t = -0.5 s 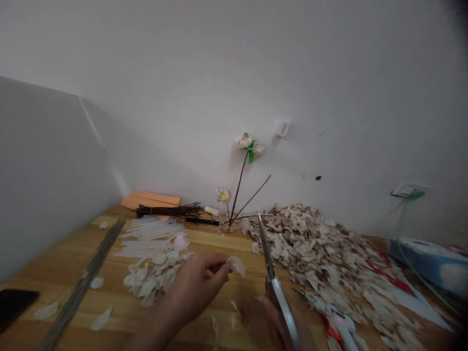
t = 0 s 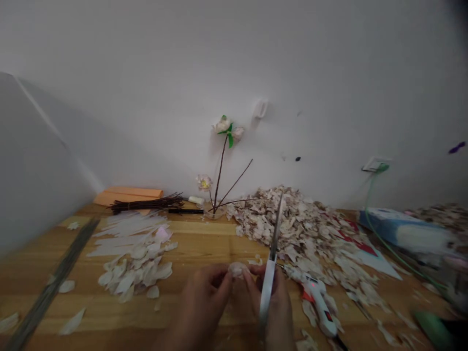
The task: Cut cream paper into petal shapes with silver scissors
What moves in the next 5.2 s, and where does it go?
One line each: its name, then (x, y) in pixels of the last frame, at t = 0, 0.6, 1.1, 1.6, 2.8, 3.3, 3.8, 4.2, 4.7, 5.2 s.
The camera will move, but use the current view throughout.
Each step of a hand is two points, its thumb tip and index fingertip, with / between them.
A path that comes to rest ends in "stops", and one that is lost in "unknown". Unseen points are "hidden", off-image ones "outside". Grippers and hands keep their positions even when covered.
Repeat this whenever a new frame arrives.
silver scissors: (271, 261) (261, 261) (262, 260) (265, 259) (295, 249) (312, 250) (350, 258) (331, 242) (309, 243) (311, 241)
cream paper petal: (238, 269) (235, 276) (234, 278) (235, 276) (149, 253) hidden hidden hidden hidden hidden
left hand: (232, 271)/(239, 278) (237, 277)/(242, 284) (239, 277)/(237, 283) (237, 279)/(239, 278) (149, 263)/(148, 252) (247, 320)/(232, 282) outside (310, 320)/(322, 335) (257, 289)/(261, 286) unknown
right hand: (246, 268)/(254, 270) (238, 272)/(248, 268) (239, 271)/(248, 269) (246, 269)/(253, 264) (275, 260)/(283, 262) (297, 268)/(299, 267) (325, 256)/(331, 261) (316, 251)/(320, 269) (310, 248)/(312, 249) (314, 257)/(313, 252)

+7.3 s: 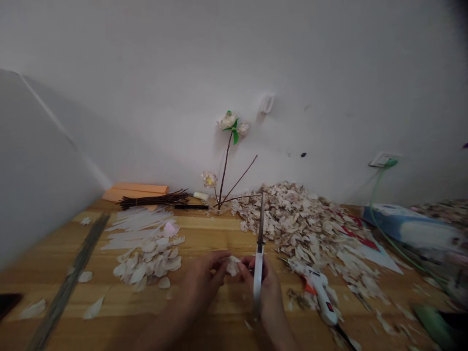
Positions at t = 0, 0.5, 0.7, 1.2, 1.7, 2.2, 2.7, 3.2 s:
silver scissors: (259, 254) (258, 254) (252, 256) (244, 256) (244, 256) (245, 256) (245, 257) (251, 258)
left hand: (226, 262)/(233, 257) (232, 269)/(234, 262) (226, 269)/(233, 261) (225, 266)/(232, 270) (220, 271)/(229, 268) (226, 267)/(227, 275) (223, 266)/(229, 270) (223, 261)/(229, 265)

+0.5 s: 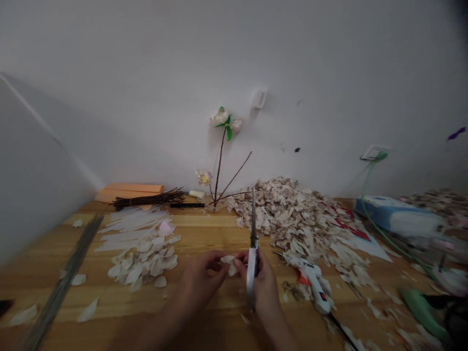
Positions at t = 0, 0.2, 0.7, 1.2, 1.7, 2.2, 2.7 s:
silver scissors: (253, 250) (247, 252) (240, 252) (240, 252) (241, 252) (240, 253) (246, 254)
left hand: (228, 266)/(230, 258) (222, 265)/(229, 257) (221, 263)/(228, 266) (216, 268)/(225, 264) (222, 264)/(223, 271) (219, 263)/(225, 267) (219, 258)/(225, 261)

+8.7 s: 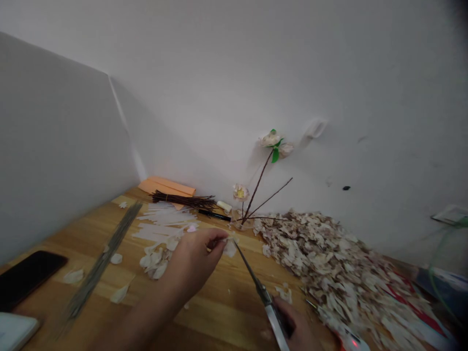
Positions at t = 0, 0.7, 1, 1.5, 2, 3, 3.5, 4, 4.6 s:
left hand: (224, 240)/(230, 240) (227, 234)/(228, 233) (228, 237)/(231, 235) (229, 238)/(231, 244) (227, 236)/(230, 248) (229, 244)/(235, 231) (231, 244)/(241, 238) (230, 240)/(218, 209) (226, 248)/(221, 218)
right hand: (261, 327)/(261, 300) (257, 332)/(254, 307) (259, 333)/(256, 301) (259, 334)/(256, 302) (262, 336)/(256, 311) (261, 336)/(256, 311) unknown

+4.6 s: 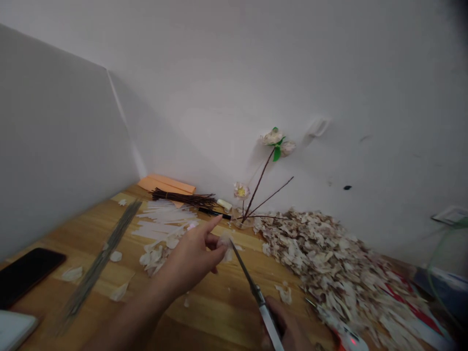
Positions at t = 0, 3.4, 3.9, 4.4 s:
silver scissors: (260, 300) hidden hidden (286, 285)
cream paper piece: (225, 250) (224, 281) (225, 283) (237, 302)
left hand: (227, 247)/(222, 216) (224, 286)/(232, 232) (224, 293)/(235, 238) (236, 316)/(246, 249)

